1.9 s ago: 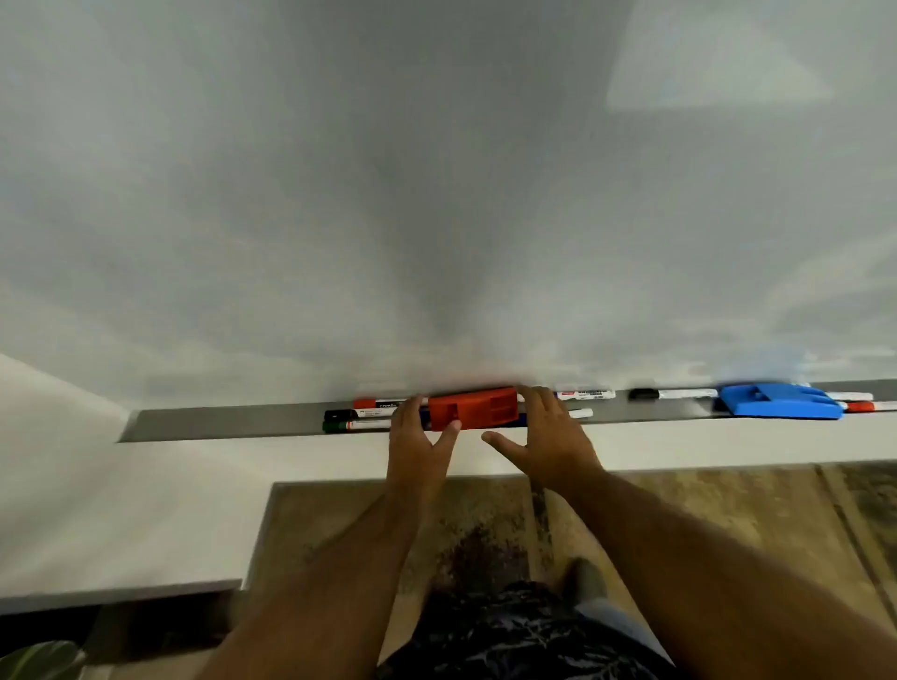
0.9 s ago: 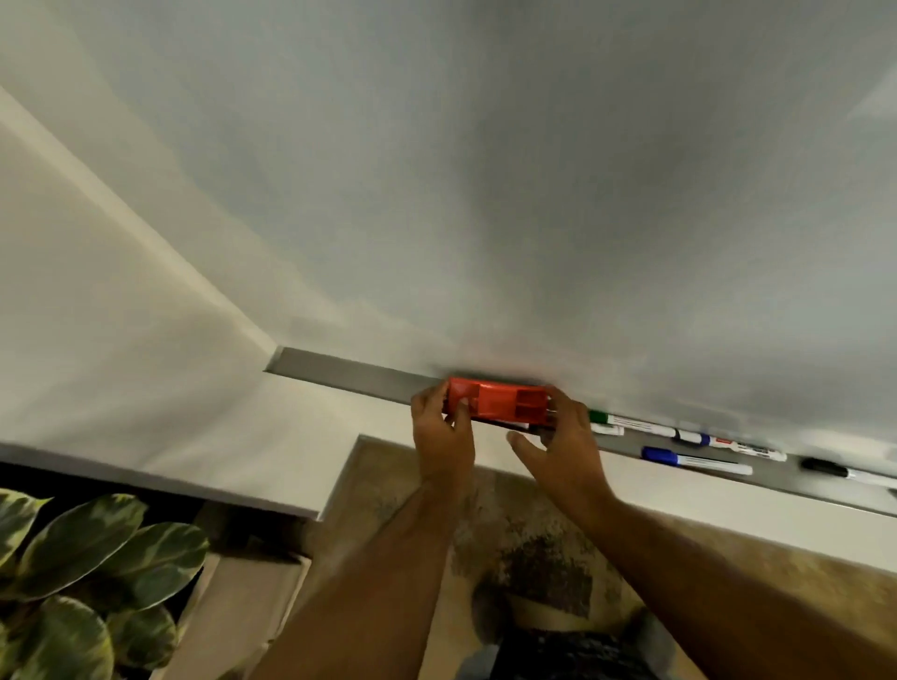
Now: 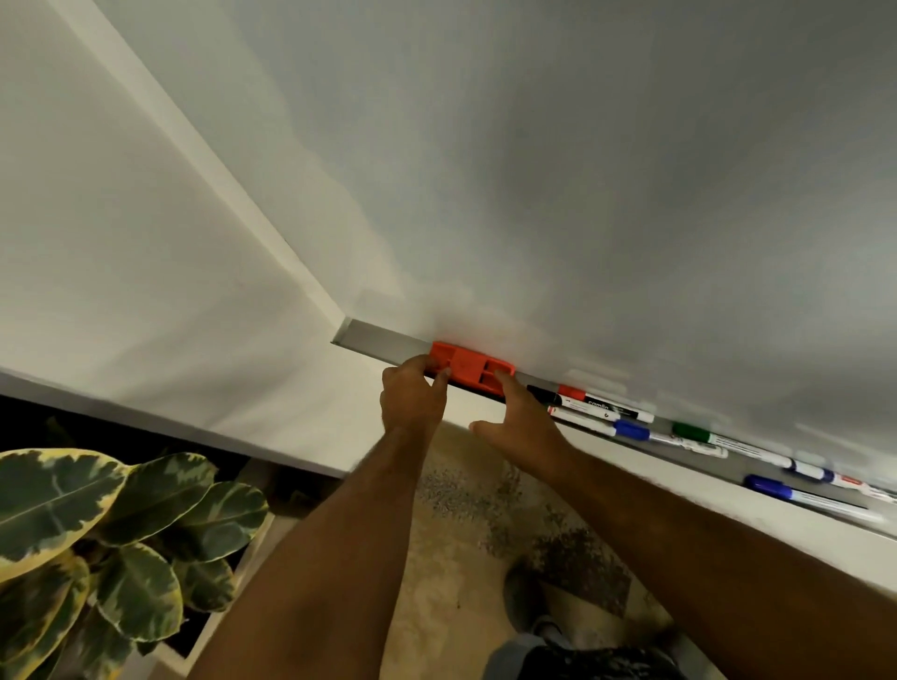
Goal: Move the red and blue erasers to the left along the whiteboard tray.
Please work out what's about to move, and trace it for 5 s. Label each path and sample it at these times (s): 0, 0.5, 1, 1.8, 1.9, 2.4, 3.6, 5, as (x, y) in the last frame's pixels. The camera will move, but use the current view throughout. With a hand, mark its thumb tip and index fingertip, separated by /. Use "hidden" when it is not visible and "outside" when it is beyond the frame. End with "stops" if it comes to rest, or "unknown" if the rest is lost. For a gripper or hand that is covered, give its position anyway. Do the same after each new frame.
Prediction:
blue eraser: outside outside outside outside outside outside (376, 342) (384, 340)
left hand: (447, 369)/(438, 363) (585, 421)/(583, 404) outside outside outside outside (366, 347)/(350, 336) (581, 429)/(580, 391)
right hand: (469, 423)/(495, 367) (596, 457)/(616, 405) outside outside outside outside (400, 380)/(395, 361) (607, 447)/(614, 418)

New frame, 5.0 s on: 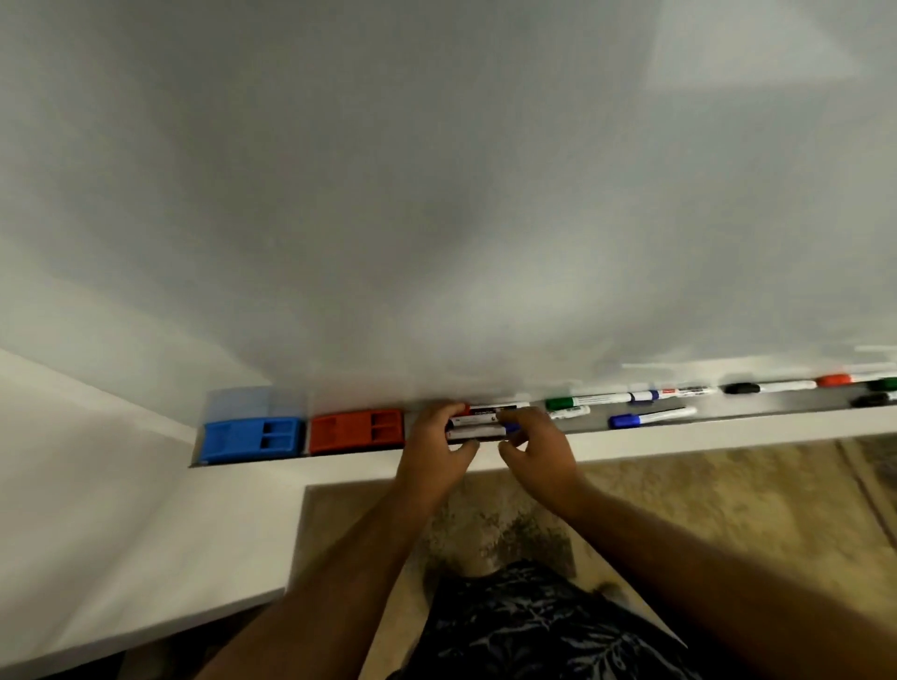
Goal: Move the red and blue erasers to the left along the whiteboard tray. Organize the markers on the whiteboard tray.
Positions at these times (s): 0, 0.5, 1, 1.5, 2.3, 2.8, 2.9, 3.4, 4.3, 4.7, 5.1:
red-capped marker with black label: (491, 408) (495, 408) (490, 409) (496, 416) (658, 413) (759, 434) (768, 435) (814, 430) (859, 402) (863, 390) (847, 384)
red-capped white marker: (855, 377) (855, 377) (855, 377) (855, 377) (855, 377) (848, 377) (846, 378) (807, 399) (815, 407) (775, 408) (769, 409)
left hand: (476, 442)/(463, 408) (487, 440)/(467, 403) (481, 440)/(455, 407) (475, 425)/(467, 408) (636, 400)/(640, 395) (753, 403)/(732, 385) (761, 404)/(739, 385) (797, 402)/(788, 392) (838, 398)/(828, 396) (800, 403)/(794, 399) (790, 408)/(785, 403)
right hand: (503, 447)/(499, 419) (516, 435)/(523, 402) (515, 436)/(521, 403) (534, 423)/(534, 406) (764, 419)/(757, 408) outside/(878, 383) outside/(878, 384) (854, 406)/(850, 393) (855, 409)/(841, 392) outside outside

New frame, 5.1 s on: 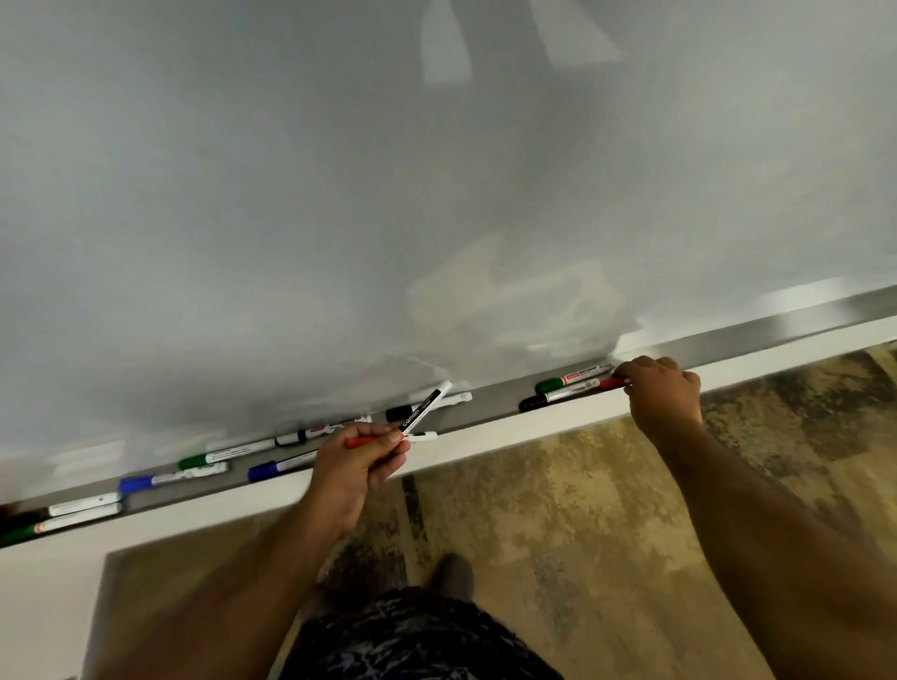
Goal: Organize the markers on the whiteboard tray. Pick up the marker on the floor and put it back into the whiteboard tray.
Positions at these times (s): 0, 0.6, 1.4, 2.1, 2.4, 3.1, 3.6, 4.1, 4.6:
red-capped marker with black label: (419, 412) (425, 414) (426, 507) (426, 507) (426, 507) (426, 507) (426, 507) (426, 507) (370, 597)
red-capped white marker: (392, 439) (413, 433) (419, 431) (421, 431) (430, 429) stops
red-capped white marker: (624, 380) (535, 400) (472, 411) (444, 415) (427, 410) (429, 422) stops
left hand: (395, 439)/(391, 434) (406, 431)/(401, 426) (404, 442)/(406, 425) (404, 451)/(400, 429) (388, 499)/(383, 473) (390, 537)/(386, 519) (359, 625)/(356, 605) (372, 604)/(365, 592) (384, 590)/(376, 583)
right hand: (641, 391)/(620, 377) (526, 404)/(519, 394) (463, 420)/(454, 397) (458, 419)/(450, 409) (444, 422)/(433, 407) (439, 463)/(422, 453) (426, 580)/(413, 572) (418, 585)/(408, 580) (425, 571)/(416, 559)

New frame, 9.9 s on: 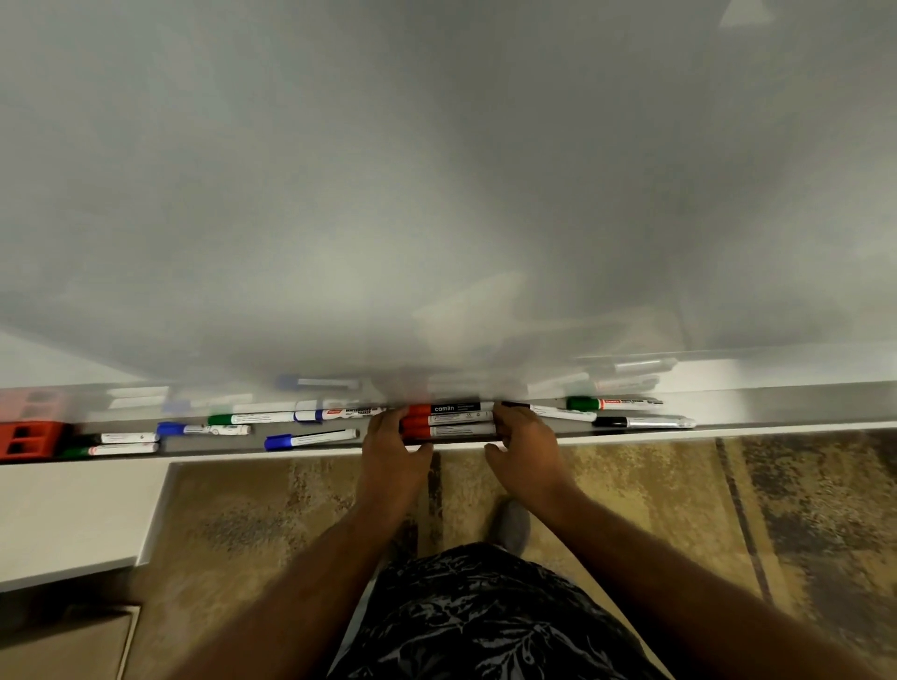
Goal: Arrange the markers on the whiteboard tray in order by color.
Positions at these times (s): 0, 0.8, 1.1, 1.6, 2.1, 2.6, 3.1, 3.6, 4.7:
black-capped white marker: (552, 412) (525, 433) (551, 432) (540, 421) (569, 417) (563, 426) (572, 425) stops
black-capped white marker: (643, 422) (643, 422) (643, 422) (631, 418) (628, 402) (565, 411) (576, 412) stops
green-capped marker with red label: (614, 404) (614, 404) (614, 404) (614, 404) (614, 404) (616, 403) (618, 402) (677, 406) hidden
left hand: (430, 443)/(415, 408) (500, 439)/(501, 412) (522, 438)/(532, 423) (515, 434)/(520, 417) (548, 428)/(554, 420) (546, 435)/(542, 407) (557, 446)/(546, 403) (536, 447)/(534, 413) (105, 465)/(101, 451)
right hand: (498, 447)/(490, 422) (551, 448)/(541, 428) (613, 452)/(600, 424) (670, 437)/(646, 419) (653, 421)/(643, 404) (614, 428)/(594, 413) (656, 422)/(639, 405) (710, 426)/(700, 405) (321, 480)/(306, 467)

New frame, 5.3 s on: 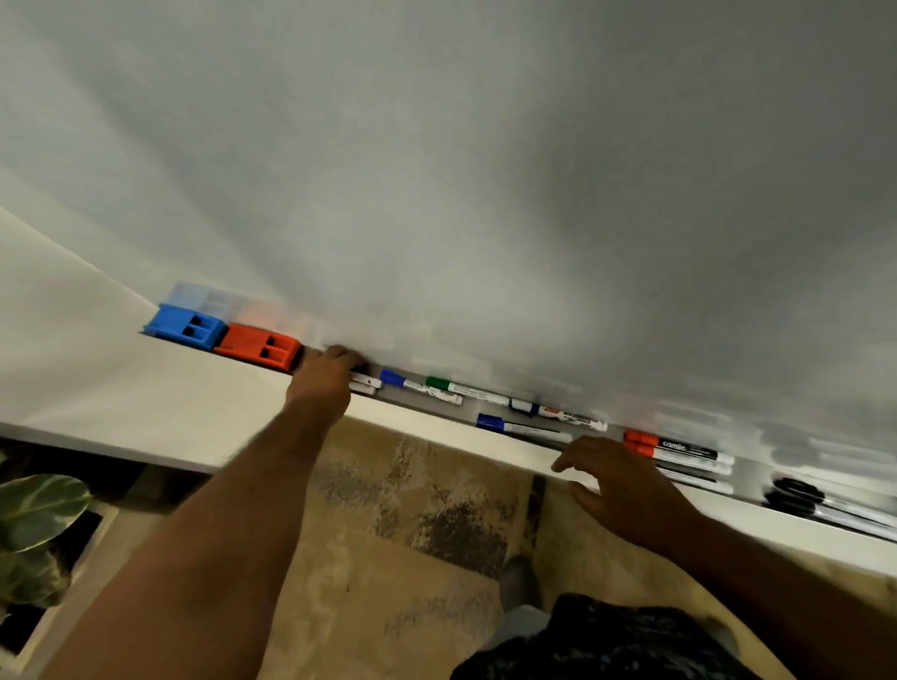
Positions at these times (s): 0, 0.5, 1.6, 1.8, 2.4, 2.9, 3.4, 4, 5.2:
black-capped white marker: (830, 513) (830, 513) (830, 513) (830, 513) (822, 513) (807, 508) (818, 510) stops
black-capped white marker: (835, 501) (835, 501) (835, 501) (835, 501) (823, 500) (809, 496) (817, 496) stops
black-capped white marker: (353, 374) (362, 378) (856, 497) (851, 493) (837, 487) (821, 484) stops
blue-capped white marker: (422, 387) (422, 387) (422, 387) (422, 387) (422, 387) (422, 387) (422, 387) (422, 387) (436, 398)
blue-capped white marker: (524, 429) (524, 429) (524, 429) (524, 429) (524, 429) (524, 429) (524, 429) (524, 429) (544, 419)
left hand: (335, 379)/(360, 365) (350, 382)/(365, 371) (803, 504)/(829, 488) (802, 502)/(826, 488) (842, 532)/(799, 486) (842, 531)/(805, 483) (853, 530)/(814, 480) (646, 475)/(642, 453) (399, 391)/(416, 380)
right hand: (567, 482)/(555, 469) (591, 489)/(576, 474) outside outside outside outside outside (681, 484)/(685, 479) (551, 432)/(551, 420)

